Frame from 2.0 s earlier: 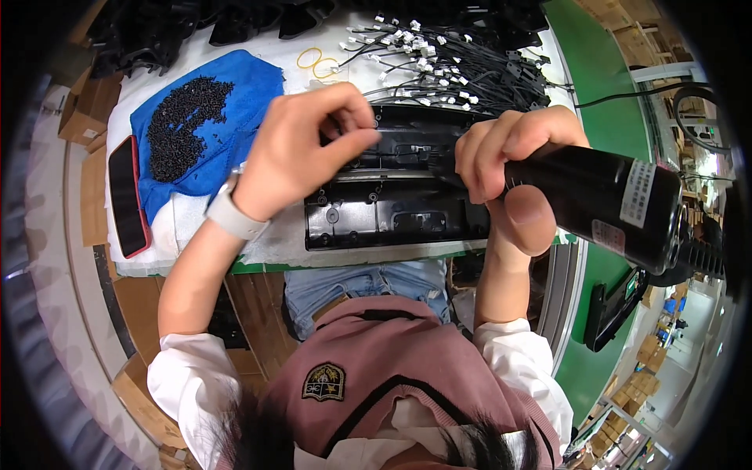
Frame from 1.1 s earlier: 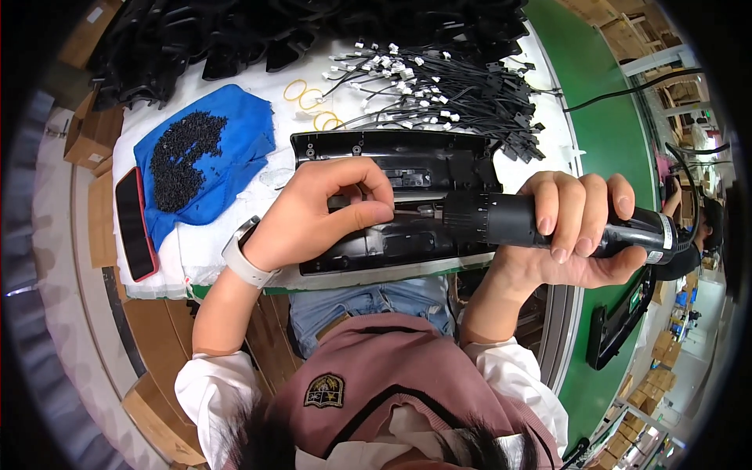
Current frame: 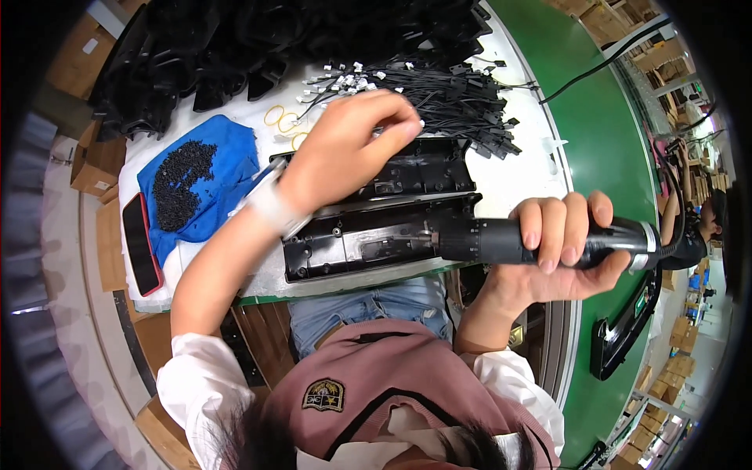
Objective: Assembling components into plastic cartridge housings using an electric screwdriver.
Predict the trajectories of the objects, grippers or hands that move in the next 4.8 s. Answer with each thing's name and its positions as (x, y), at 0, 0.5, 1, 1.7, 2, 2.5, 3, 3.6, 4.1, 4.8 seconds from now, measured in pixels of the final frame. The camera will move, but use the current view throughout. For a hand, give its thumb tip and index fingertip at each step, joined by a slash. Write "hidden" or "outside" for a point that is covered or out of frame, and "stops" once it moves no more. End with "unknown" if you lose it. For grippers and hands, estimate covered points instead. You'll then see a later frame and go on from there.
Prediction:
black electric screwdriver: (543, 242) (570, 274) (562, 276) (518, 300) (477, 305) (472, 299) (452, 294) (503, 308) (495, 319) (519, 281)
black cable with white connector: hidden hidden hidden (288, 242) (282, 248) (284, 248) (285, 248) (303, 262) stops
left hand: (412, 134)/(412, 123) (453, 73)/(445, 61) (377, 34)/(379, 18) (386, 251)/(381, 247) (387, 246)/(382, 240) (386, 247)/(382, 244) (380, 252)/(381, 246) (281, 207)/(280, 195) (257, 134)/(253, 130) (363, 274)/(360, 267)
right hand: (629, 262)/(611, 211) (621, 297)/(612, 256) (623, 305)/(619, 257) (567, 380)/(575, 317) (495, 400)/(502, 339) (488, 394)/(489, 321) (447, 384)/(452, 310) (525, 390)/(534, 312) (496, 388)/(503, 312) (609, 339)/(593, 274)

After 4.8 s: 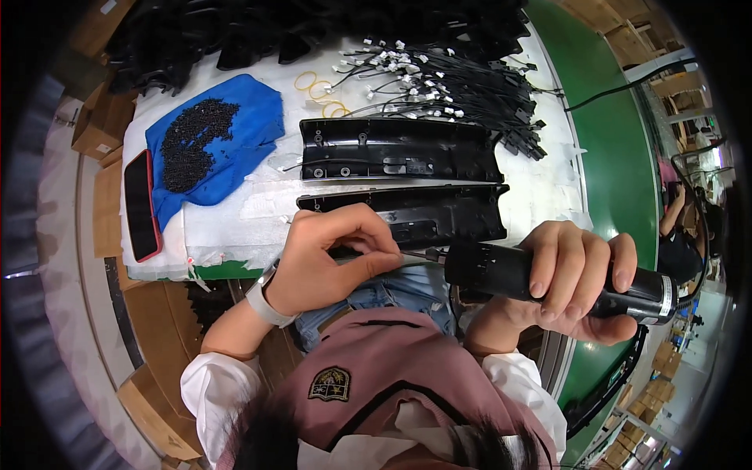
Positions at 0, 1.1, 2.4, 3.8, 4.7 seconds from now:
black electric screwdriver: (555, 280) (534, 300) (528, 331) hidden hidden
black plastic cartridge housing: (399, 150) (399, 150) (399, 150) (357, 214) hidden
black plastic cartridge housing: (405, 215) (405, 215) (399, 226) (359, 255) hidden
left hand: (391, 258)/(390, 250) (402, 284)/(404, 239) (383, 271)/(400, 253) (302, 268)/(274, 244) (249, 371)/(251, 373)
right hand: (630, 343)/(624, 280) (584, 381)/(591, 318) (535, 429)/(550, 383) (561, 146)/(560, 121) (215, 222)/(218, 213)

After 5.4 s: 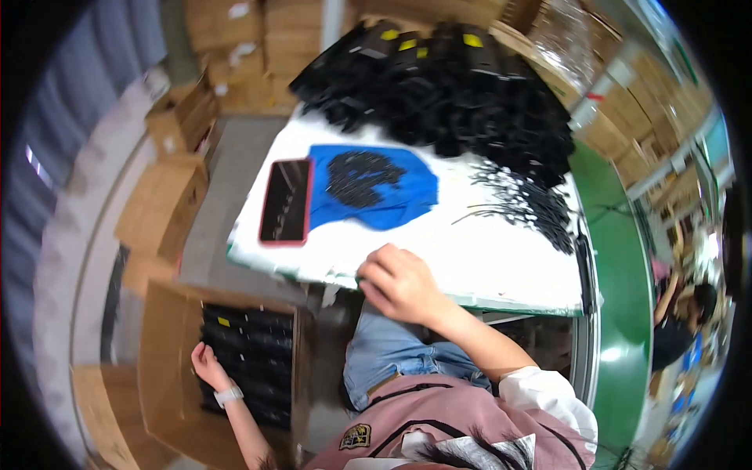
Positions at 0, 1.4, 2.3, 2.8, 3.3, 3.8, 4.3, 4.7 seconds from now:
black plastic cartridge housing: hidden hidden hidden hidden hidden hidden (503, 70) (551, 60)
black plastic cartridge housing: hidden (556, 130) (544, 125) (546, 115) (562, 123) (591, 150) stops
left hand: (207, 352)/(200, 346) (444, 255)/(444, 248) (449, 256)/(448, 251) (451, 257)/(451, 251) (453, 258)/(453, 252) (453, 260)/(452, 255) (458, 262)/(457, 258) (461, 260)/(461, 256)
right hand: (368, 284)/(366, 275) (541, 101)/(544, 107) (523, 105)/(527, 106) (530, 95)/(533, 92) (543, 79)/(546, 88) (514, 85)/(516, 91) (497, 81)/(500, 81) (551, 70)/(557, 66)

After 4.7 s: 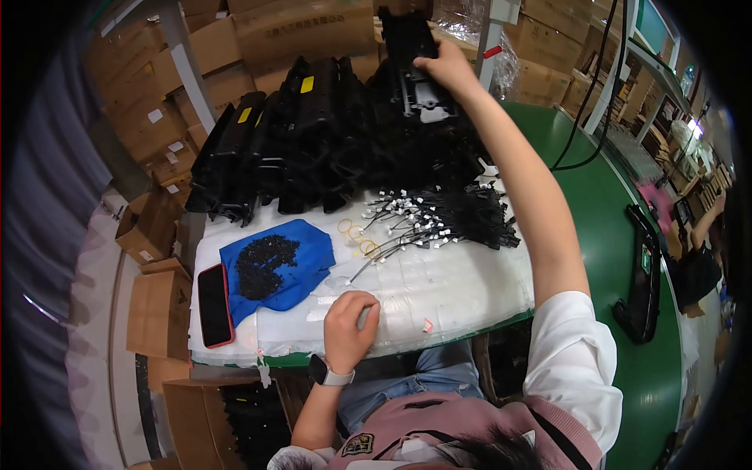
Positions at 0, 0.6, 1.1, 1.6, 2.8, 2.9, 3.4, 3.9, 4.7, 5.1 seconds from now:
black electric screwdriver: hidden (532, 244) (532, 244) (532, 244) (542, 270) (537, 282) (530, 287) (574, 307) (584, 324) (569, 315)
black plastic cartridge housing: (423, 94) (420, 276) (409, 269) (408, 274) stops
black plastic cartridge housing: (408, 49) (412, 251) (422, 325) (426, 316) (433, 313) stops
left hand: (377, 308)/(374, 304) (342, 295)/(337, 287) (272, 278)/(266, 272) (253, 265)/(245, 269) (426, 319)/(427, 305) (429, 324)/(431, 310) (430, 328)/(431, 314) (471, 225)/(474, 217) (415, 159)/(411, 158) (361, 211)/(357, 201)
right hand: (412, 61)/(420, 51) (434, 252)/(412, 232) (438, 311)/(424, 300) (438, 296)/(419, 292) (618, 261)/(593, 197) (614, 280)/(591, 219) (605, 290)/(574, 251) (628, 311)/(604, 282) (620, 333)/(601, 306) (604, 324)/(582, 298)

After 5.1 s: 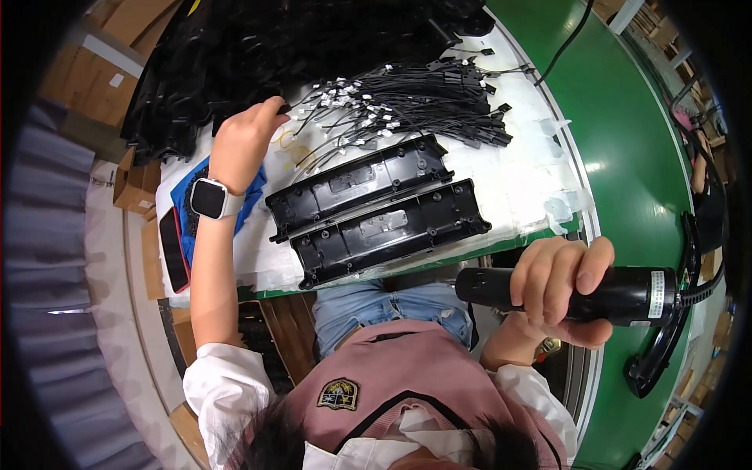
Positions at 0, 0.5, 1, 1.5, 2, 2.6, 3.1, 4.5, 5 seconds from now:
black electric screwdriver: (564, 291) (545, 305) (507, 285) (298, 84) (310, 85) (302, 93) (317, 67) (446, 232) (319, 193)
black cable with white connector: hidden (340, 58) (361, 154) hidden hidden hidden hidden (387, 148) (387, 148)
left hand: (286, 113)/(278, 103) (313, 69)/(322, 72) (344, 183)/(337, 176) (349, 191)/(342, 181) (350, 189)/(340, 181) (349, 192)/(342, 182) (348, 213)/(337, 176) (212, 178)/(210, 176) (298, 208)/(297, 199)
right hand: (604, 350)/(588, 285) (564, 378)/(560, 298) (550, 383)/(512, 302) (309, 79)/(305, 62) (282, 102)/(301, 77) (253, 151)/(259, 130) (287, 76)/(290, 55) (566, 294)/(532, 189) (503, 313)/(473, 140)

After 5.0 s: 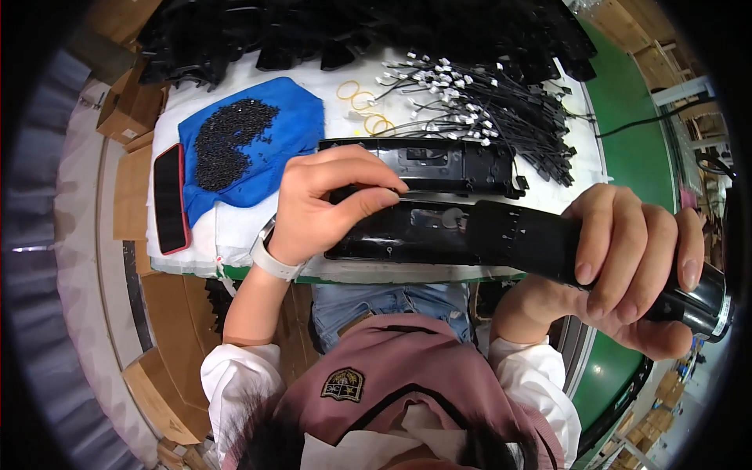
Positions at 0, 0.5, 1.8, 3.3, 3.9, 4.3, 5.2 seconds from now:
black electric screwdriver: (593, 256) (575, 254) (566, 147) (472, 65) (484, 59) (557, 151) (548, 149)
left hand: (387, 194)/(393, 184) (407, 206)/(411, 196) (389, 181)/(387, 172) (379, 175)/(376, 168) (373, 170)/(373, 164) (382, 179)/(382, 169) (387, 189)/(386, 182)
right hand: (665, 360)/(681, 273) (641, 368)/(664, 278) (653, 137)/(600, 70) (419, 35)/(430, 48) (428, 54)/(419, 39) (679, 187)/(625, 87) (634, 113)/(595, 79)

